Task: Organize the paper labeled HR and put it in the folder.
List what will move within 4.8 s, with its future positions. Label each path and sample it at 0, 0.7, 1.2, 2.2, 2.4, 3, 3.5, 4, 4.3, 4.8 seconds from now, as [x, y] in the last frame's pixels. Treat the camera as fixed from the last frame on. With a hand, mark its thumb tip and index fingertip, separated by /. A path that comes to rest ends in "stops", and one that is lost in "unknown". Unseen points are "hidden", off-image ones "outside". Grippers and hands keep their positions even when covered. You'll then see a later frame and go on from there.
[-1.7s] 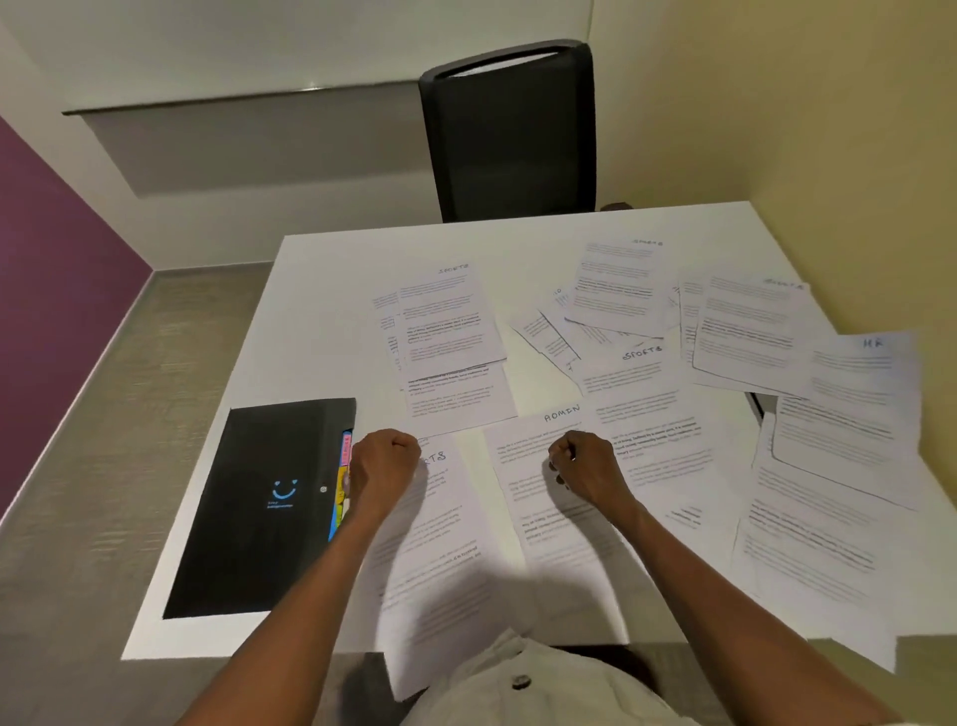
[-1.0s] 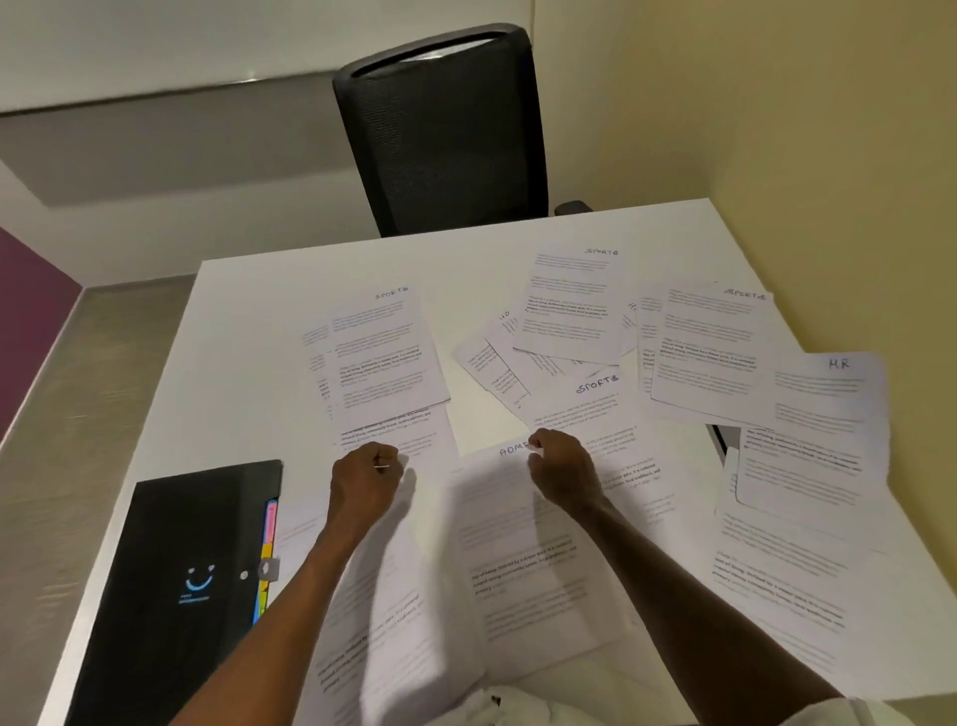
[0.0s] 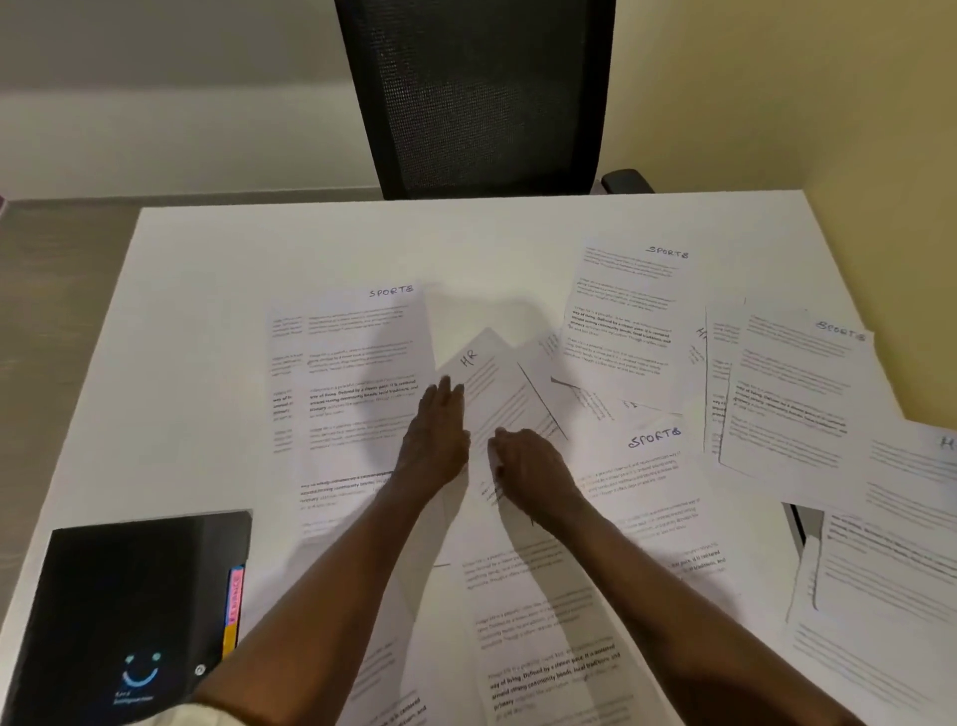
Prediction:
paper labeled HR: [501, 407] [475, 433] [479, 433] [414, 383] [289, 447] [178, 605] [192, 592] [218, 575] [225, 547] [203, 513]
paper labeled SPORTS: [369, 377] [369, 377] [369, 377] hidden hidden [357, 421] [475, 379] [489, 369] stops
paper labeled ADMIN: [347, 501] [347, 501] [347, 501] [347, 501] [347, 501] [347, 501] [347, 501] [362, 511] stops
left hand: [464, 430]/[454, 386] [447, 467]/[427, 406] [447, 472]/[424, 407] [328, 384]/[338, 365] [186, 447]/[192, 432] [82, 614]/[86, 604] [93, 608]/[104, 590] [120, 584]/[126, 566] [130, 550]/[134, 537] [124, 513]/[130, 503]
right hand: [509, 453]/[505, 465] [472, 466]/[509, 404] [488, 444]/[514, 401] [455, 338]/[472, 343] [426, 432]/[444, 446] [407, 486]/[446, 465] [555, 433]/[569, 427] [376, 513]/[400, 477] [365, 429]/[387, 410] [344, 395]/[358, 331]

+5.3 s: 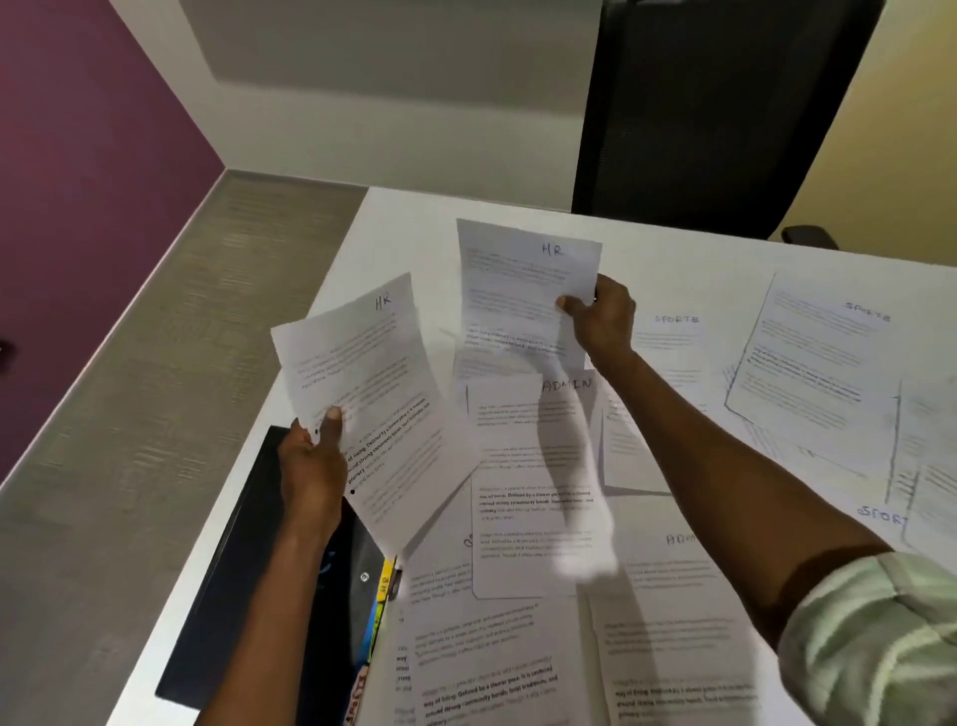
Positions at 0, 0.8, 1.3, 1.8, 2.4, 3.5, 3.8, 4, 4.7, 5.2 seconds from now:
paper labeled HR: [374, 412] [567, 579] hidden hidden hidden hidden hidden hidden hidden hidden
paper labeled HR: [523, 307] hidden hidden hidden outside outside outside outside outside outside
paper labeled SPORTS: [493, 659] [493, 659] [493, 659] [493, 659] [493, 659] [495, 716] [511, 702] [557, 712] outside outside
paper labeled ADMIN: [673, 636] [673, 636] [673, 636] [673, 636] [670, 659] outside stops
left hand: [333, 408]/[341, 403] [582, 516]/[593, 493] outside/[745, 680] outside/[786, 717] [553, 646]/[500, 597] [264, 567]/[230, 523] [256, 582]/[228, 536] [264, 572]/[240, 528] [348, 568]/[318, 524] [357, 557]/[334, 521]
right hand: [563, 299]/[570, 287] [843, 416]/[812, 395] [917, 714]/[927, 645] outside/[893, 688] outside/[759, 679] [524, 708]/[591, 676] [562, 708]/[594, 671] [606, 708]/[629, 684] outside outside/[809, 717]

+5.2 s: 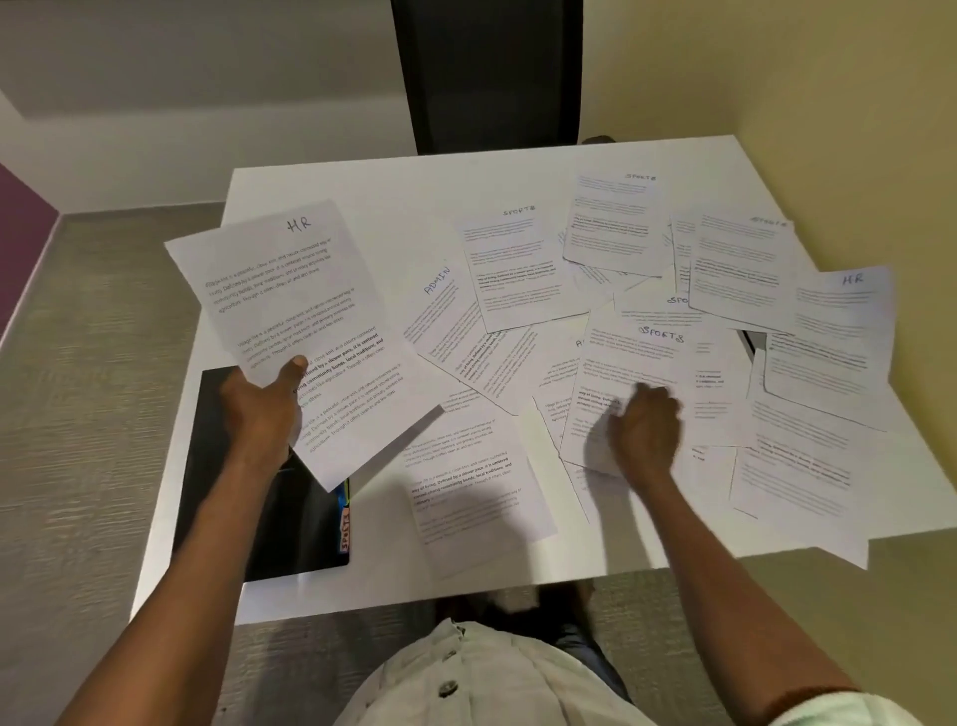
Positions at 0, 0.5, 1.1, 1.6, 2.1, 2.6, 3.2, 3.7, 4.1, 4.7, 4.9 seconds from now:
paper labeled HR: [307, 341] [288, 372] [218, 360] [337, 405] hidden hidden hidden hidden hidden hidden hidden
paper labeled HR: [471, 479] [454, 469] [453, 472] [454, 397] [465, 411] [440, 413] [464, 370] [578, 306] [628, 297] [660, 274] [657, 279]
paper labeled SPORTS: [628, 401] [634, 406] [634, 406] [634, 406] [634, 406] [634, 406] [645, 400] [606, 419] hidden hidden hidden
paper labeled SPORTS: [710, 374] [710, 374] [710, 374] [710, 374] [710, 374] [710, 374] [710, 374] [652, 354] [697, 373] stops
paper labeled ADMIN: [808, 467] [808, 467] [808, 467] [808, 467] [808, 467] [808, 467] [808, 467] [808, 467] [808, 467] [765, 421] [799, 421]
left hand: [306, 359]/[282, 348] [284, 392]/[261, 372] [212, 386]/[189, 370] [353, 395]/[345, 380] [377, 357]/[428, 377] [430, 439]/[404, 414] [442, 394]/[416, 381] [549, 346]/[517, 333] [600, 341]/[567, 332] [631, 320]/[592, 308] [630, 327]/[591, 316]
right hand: [624, 414]/[642, 402] [498, 482]/[519, 456] [495, 490]/[517, 476] [499, 419]/[503, 388] [507, 394]/[510, 380] [486, 429]/[497, 404] [581, 416]/[600, 405] [625, 410]/[632, 396] [687, 404]/[710, 381] [708, 421]/[723, 401] [716, 400]/[731, 378]

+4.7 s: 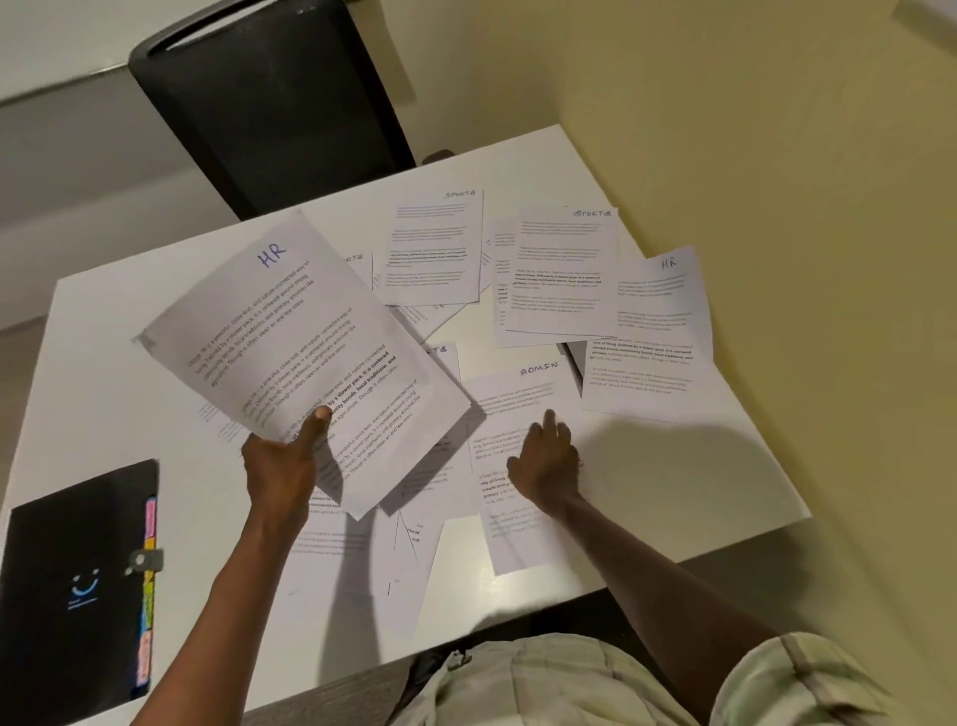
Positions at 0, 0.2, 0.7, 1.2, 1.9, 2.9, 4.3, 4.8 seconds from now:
paper labeled HR: [309, 362] [307, 368] [333, 352] [362, 350] [358, 370] hidden hidden hidden
paper labeled HR: [650, 332] [650, 332] [598, 396] [548, 425] [601, 421] [451, 350] [382, 381] [373, 345]
paper labeled ADMIN: [526, 467] [520, 476] [514, 508] stops
left hand: [326, 403]/[297, 394] [326, 412]/[298, 403] [350, 392]/[319, 383] [374, 389]/[344, 380] [361, 388]/[342, 396] [389, 341]/[407, 350] [379, 394]/[346, 385] [379, 366]/[346, 357]
right hand: [516, 459]/[538, 429] [517, 435]/[539, 405] [540, 447]/[554, 439] [561, 444]/[596, 430] [656, 410]/[660, 405] [501, 344]/[512, 321] [586, 312]/[616, 326] [623, 328]/[630, 330]

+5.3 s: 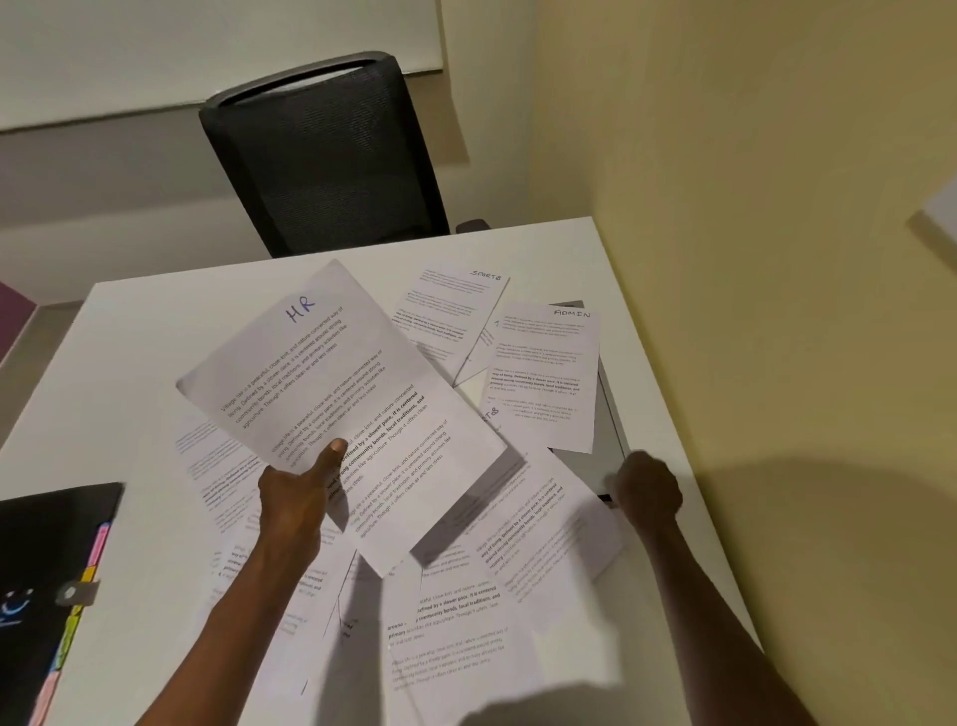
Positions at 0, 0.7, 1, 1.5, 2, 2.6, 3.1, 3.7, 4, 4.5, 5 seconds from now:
paper labeled HR: [344, 415] [295, 412] [285, 411] [284, 395] [273, 391] [268, 392] [262, 386] [220, 416] [233, 392] [273, 425] [236, 471]
paper labeled HR: hidden [379, 346] [379, 346] [379, 346] [379, 346] [372, 322] [375, 332] [368, 344] [358, 282] [136, 354] [157, 483]
paper labeled SPORTS: [449, 317] [449, 317] [432, 317] [442, 319] [576, 370] [587, 371] stops
left hand: [344, 442]/[318, 425] [299, 436]/[270, 425] [280, 429]/[264, 428] [275, 409]/[261, 413] [274, 404]/[256, 404] [264, 402]/[251, 419] [248, 395]/[237, 413] [211, 429]/[193, 421] [214, 405]/[200, 400] [254, 431]/[237, 424] [276, 450]/[270, 437]
right hand: [616, 474]/[626, 478] [507, 408]/[515, 399] [439, 364]/[465, 367] [469, 359]/[481, 358] [512, 355]/[524, 358] [411, 376]/[446, 361] [427, 371]/[469, 365] [449, 357]/[463, 365] [437, 300]/[457, 276] [335, 365]/[356, 352] [428, 413]/[434, 393]

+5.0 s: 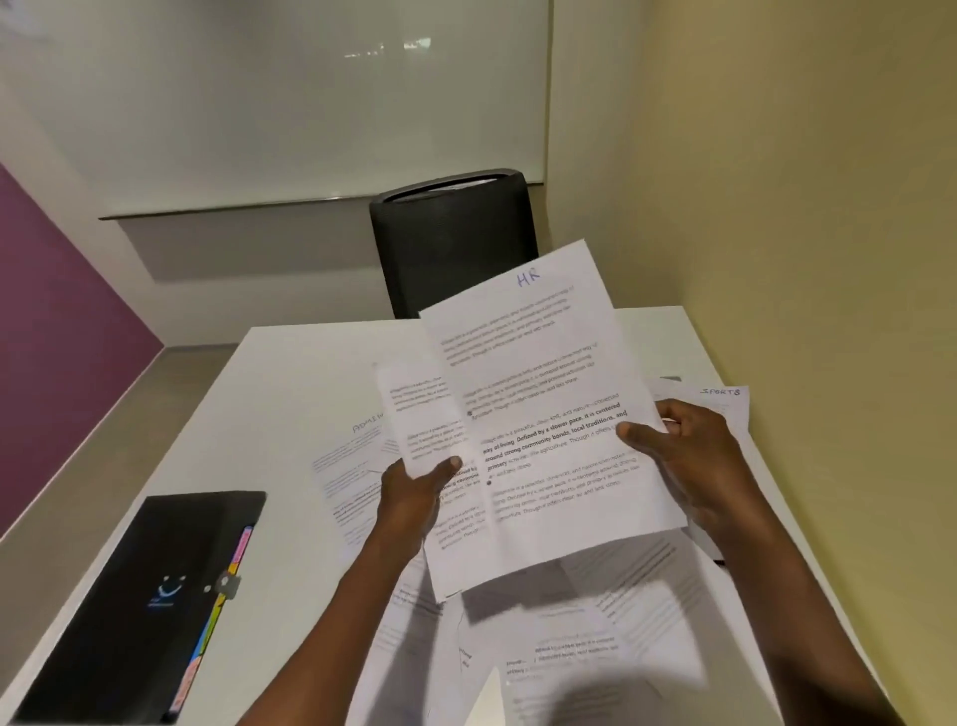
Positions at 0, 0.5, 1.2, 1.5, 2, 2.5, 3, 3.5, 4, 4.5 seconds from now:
paper labeled HR: [426, 472] [450, 479] hidden hidden hidden hidden hidden hidden hidden hidden
paper labeled HR: [550, 412] [574, 484] [548, 461] [538, 541] [548, 539] [506, 518] [315, 500] [228, 457] [220, 426] [192, 420]
paper labeled SPORTS: [471, 383] [471, 383] [471, 383] [471, 383] [471, 383] [471, 383] [471, 383] [441, 414] [508, 405] [495, 398]
paper labeled SPORTS: hidden hidden hidden [390, 571] [390, 571] [390, 571] [401, 586] [369, 569] stops
left hand: [464, 457]/[450, 449] [483, 477]/[481, 454] [506, 467]/[497, 445] [515, 530]/[492, 501] [518, 562]/[503, 541] [491, 533]/[479, 518] [313, 527]/[309, 522] [243, 496]/[248, 486] [242, 466]/[241, 457] [210, 465]/[212, 451]
right hand: [617, 429]/[621, 415] [612, 477]/[620, 444] [606, 459]/[616, 432] [577, 528]/[591, 500] [577, 568]/[585, 546] [553, 542]/[560, 521] [453, 473]/[467, 490] [438, 470]/[464, 466] [528, 435]/[555, 430] [383, 470]/[413, 454]

